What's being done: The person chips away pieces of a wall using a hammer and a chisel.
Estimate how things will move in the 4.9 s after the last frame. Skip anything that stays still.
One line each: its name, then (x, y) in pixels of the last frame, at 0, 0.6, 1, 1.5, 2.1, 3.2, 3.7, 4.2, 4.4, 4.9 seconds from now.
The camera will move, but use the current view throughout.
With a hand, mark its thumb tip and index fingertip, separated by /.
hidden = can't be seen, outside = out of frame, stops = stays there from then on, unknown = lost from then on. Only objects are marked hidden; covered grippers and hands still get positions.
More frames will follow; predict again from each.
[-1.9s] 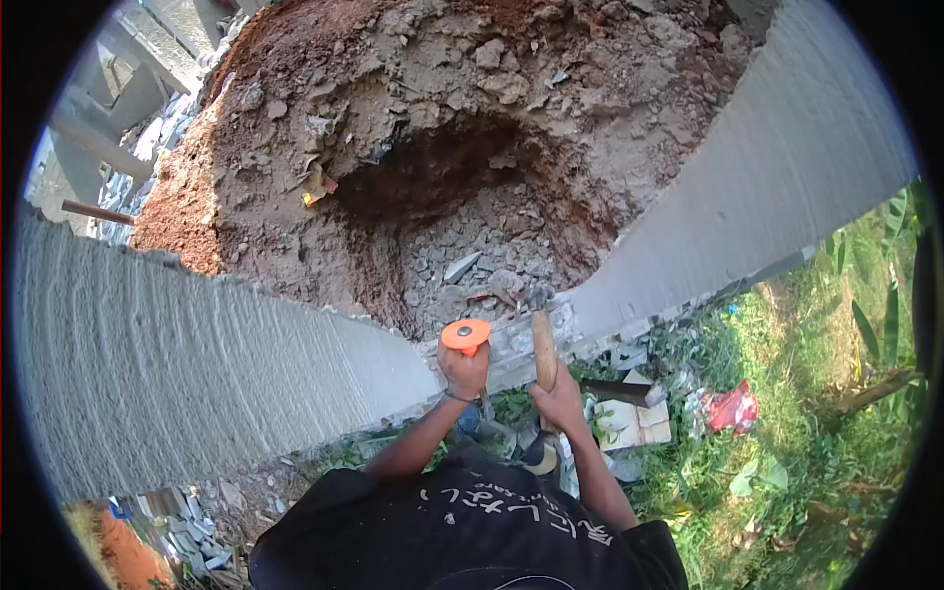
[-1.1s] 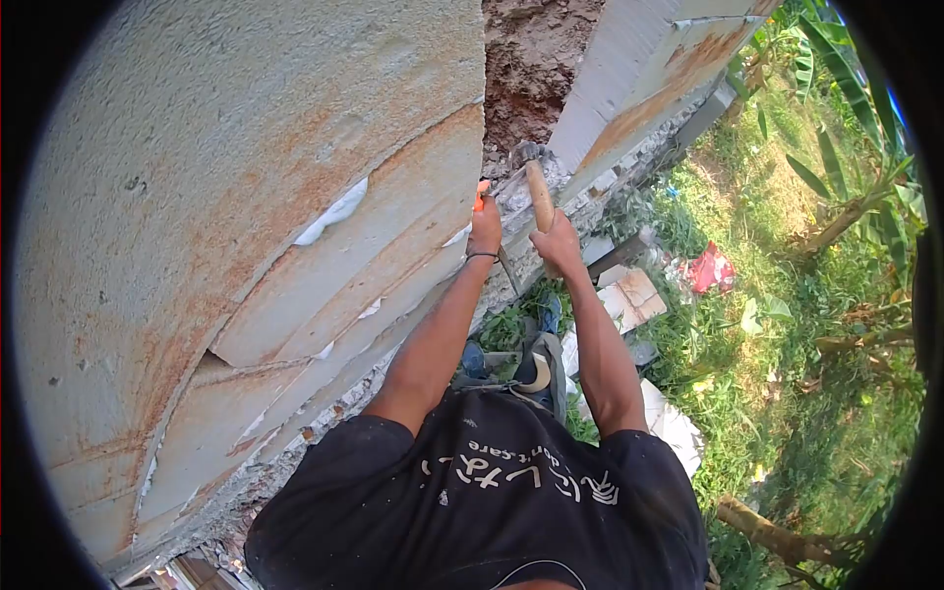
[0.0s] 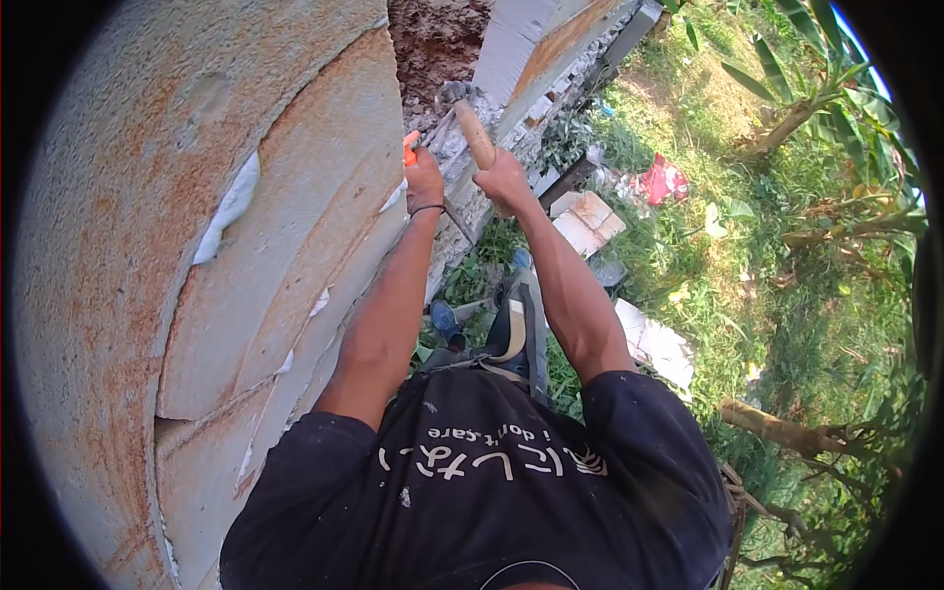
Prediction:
claw hammer with wooden handle: (476, 139) (478, 138) (475, 136) (490, 144) (617, 240) (565, 251) (589, 222) (621, 221) (762, 314) (744, 316)
chisel with orange hand guard: (413, 159) (419, 166) (410, 161) (405, 160) (545, 241) (506, 203) (494, 186) (506, 187) (500, 183) (499, 183)
left hand: (422, 143)/(402, 145) (421, 145)/(400, 149) (422, 146)/(408, 157) (417, 145)/(398, 150) (556, 243)/(557, 223) (528, 202)/(507, 182) (515, 183)/(492, 166) stops
right hand: (483, 175)/(489, 163) (483, 175)/(488, 167) (495, 170)/(496, 160) (505, 186)/(510, 166) (607, 264)/(609, 250) (572, 280)/(585, 268) (577, 252)/(581, 241) (598, 244)/(605, 238) (740, 273)/(750, 277) (710, 273)/(724, 278)

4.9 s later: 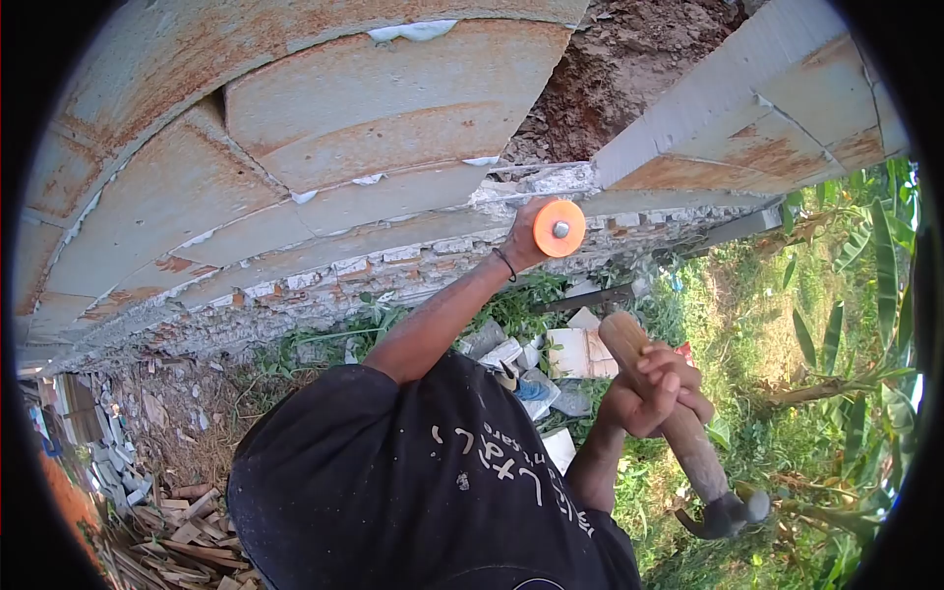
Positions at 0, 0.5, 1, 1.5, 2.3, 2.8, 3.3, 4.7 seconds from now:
claw hammer with wooden handle: (683, 432) (646, 397) (698, 400) (720, 418) (643, 324) (592, 267) (593, 283) (582, 289)
chisel with orange hand guard: (558, 227) (558, 226) (557, 273) (563, 226) (565, 211) (560, 204) (562, 206) (559, 218)
left hand: (571, 243)/(567, 209) (572, 241)/(568, 208) (570, 283)/(572, 267) (576, 241)/(577, 217) (579, 228)/(573, 195) (575, 221)/(570, 189) (576, 226)/(571, 191) (573, 239)/(570, 208)
right hand: (675, 373)/(684, 387) (620, 336)/(625, 343) (648, 355)/(664, 366) (677, 384)/(693, 387) (603, 310)/(611, 305) (593, 290)/(602, 284) (564, 311)/(580, 300) (556, 319)/(574, 308)

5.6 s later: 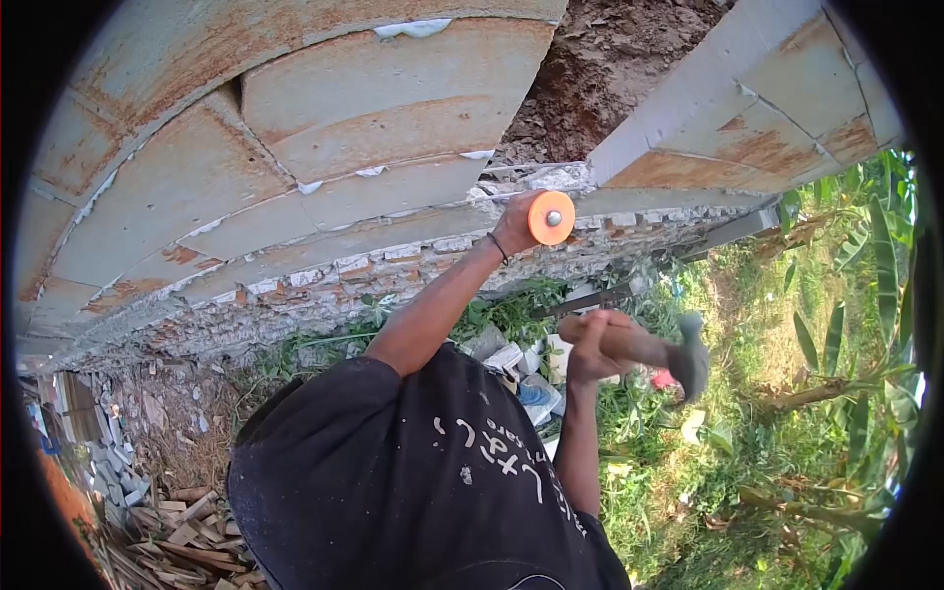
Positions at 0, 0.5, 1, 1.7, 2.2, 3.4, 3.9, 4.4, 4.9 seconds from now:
claw hammer with wooden handle: (639, 347) (646, 335) (573, 317) (629, 327) (584, 315) (527, 228) (521, 251) (551, 328) (578, 356)
chisel with orange hand guard: (549, 217) (541, 286) (524, 273) (558, 276) (482, 297) outside (432, 573) (429, 552) (431, 546)
left hand: (561, 228)/(559, 203) (551, 297)/(553, 287) (534, 283)/(533, 268) (569, 284)/(571, 269) (522, 317)/(538, 303) outside (420, 566)/(408, 563) (413, 543)/(401, 543) (415, 538)/(402, 539)
right hand: (603, 314)/(616, 314) (608, 331)/(617, 334) (556, 328)/(574, 321) (598, 335)/(610, 331) (571, 334)/(586, 319) (558, 216)/(557, 206) (556, 225)/(548, 216) (559, 289)/(554, 283) (568, 299)/(568, 297)

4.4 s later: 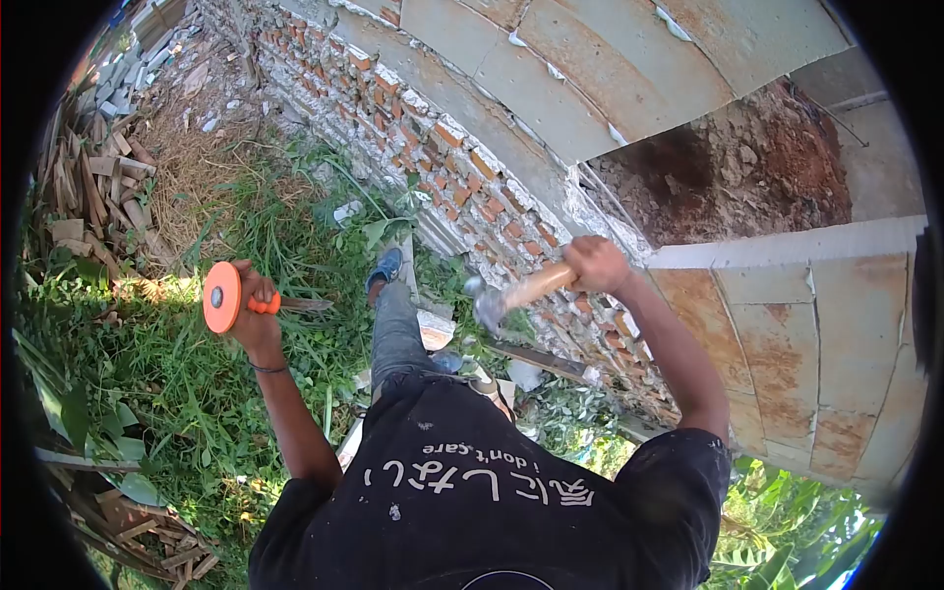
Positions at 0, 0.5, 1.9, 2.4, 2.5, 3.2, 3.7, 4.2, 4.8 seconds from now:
claw hammer with wooden handle: (531, 288) (525, 329) (477, 304) (485, 285) (442, 373) (520, 327) (480, 385) (456, 400) (509, 355)
chisel with orange hand guard: (248, 301) (254, 302) (262, 320) (282, 321) (282, 317) (284, 316) (277, 321) (285, 318) (288, 315)
left hand: (250, 275)/(244, 263) (257, 277)/(248, 265) (258, 299)/(253, 289) (281, 299)/(276, 289) (283, 296)/(278, 287) (290, 297)/(285, 285) (282, 302)/(278, 293) (288, 301)/(284, 290) (295, 295)/(290, 285)
right hand: (567, 269)/(571, 258) (566, 281)/(569, 276) (539, 294)/(540, 287) (553, 287)/(554, 278) (515, 318)/(518, 312) (555, 292)/(560, 285) (523, 322)/(529, 317) (510, 334)/(515, 335) (546, 303)/(547, 298)

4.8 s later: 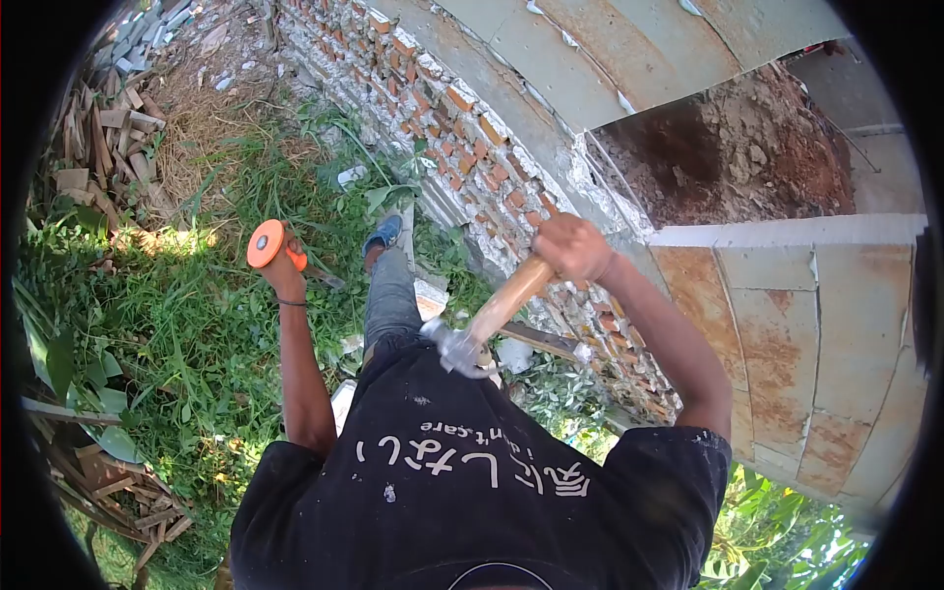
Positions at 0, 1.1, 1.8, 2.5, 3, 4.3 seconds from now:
claw hammer with wooden handle: (500, 305) (526, 267) (579, 196) (469, 259) (480, 235) (538, 271)
chisel with orange hand guard: (279, 251) (288, 261) (295, 294) (306, 289) (299, 291) (310, 290)
left hand: (288, 231)/(285, 222) (296, 245)/(295, 242) (303, 280)/(302, 285) (317, 278)/(313, 282) (309, 282)/(305, 283) (320, 279)/(316, 284)
right hand: (542, 255)/(544, 247) (568, 241)/(566, 230) (611, 220)/(613, 209) (538, 253)/(540, 244) (554, 251)/(554, 232) (576, 239)/(580, 232)

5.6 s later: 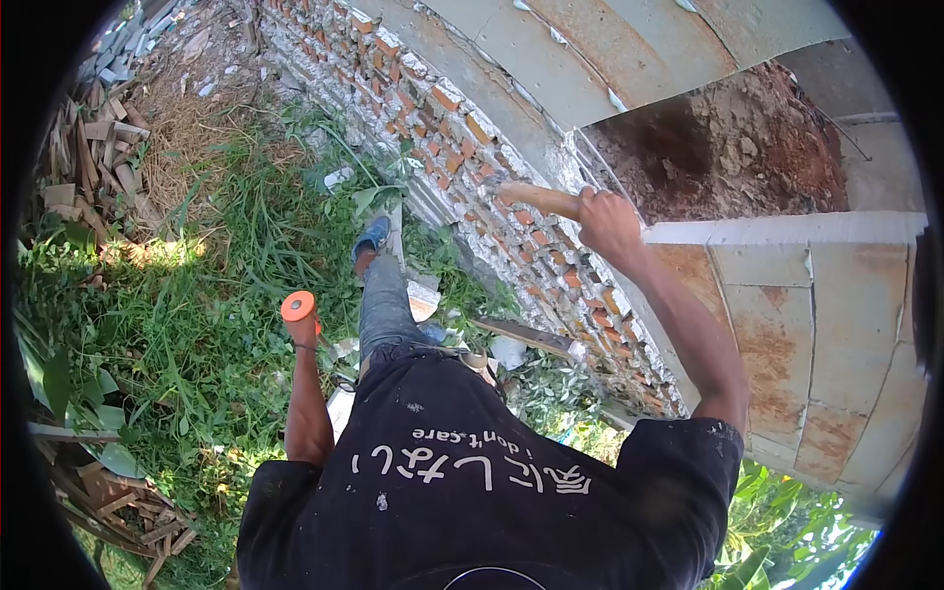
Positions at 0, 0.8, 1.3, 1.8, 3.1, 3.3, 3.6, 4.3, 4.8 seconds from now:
claw hammer with wooden handle: (541, 199) (470, 341) (474, 331) (445, 321) (592, 207) (538, 205) (419, 311) (508, 235) (470, 308)
right hand: (593, 218)/(593, 205) (519, 272)/(524, 269) (526, 260)/(531, 256) (515, 264)/(516, 253) (626, 211)/(631, 210) (590, 225)/(592, 212) (490, 258)/(501, 251) (562, 224)/(567, 212) (516, 252)/(526, 246)

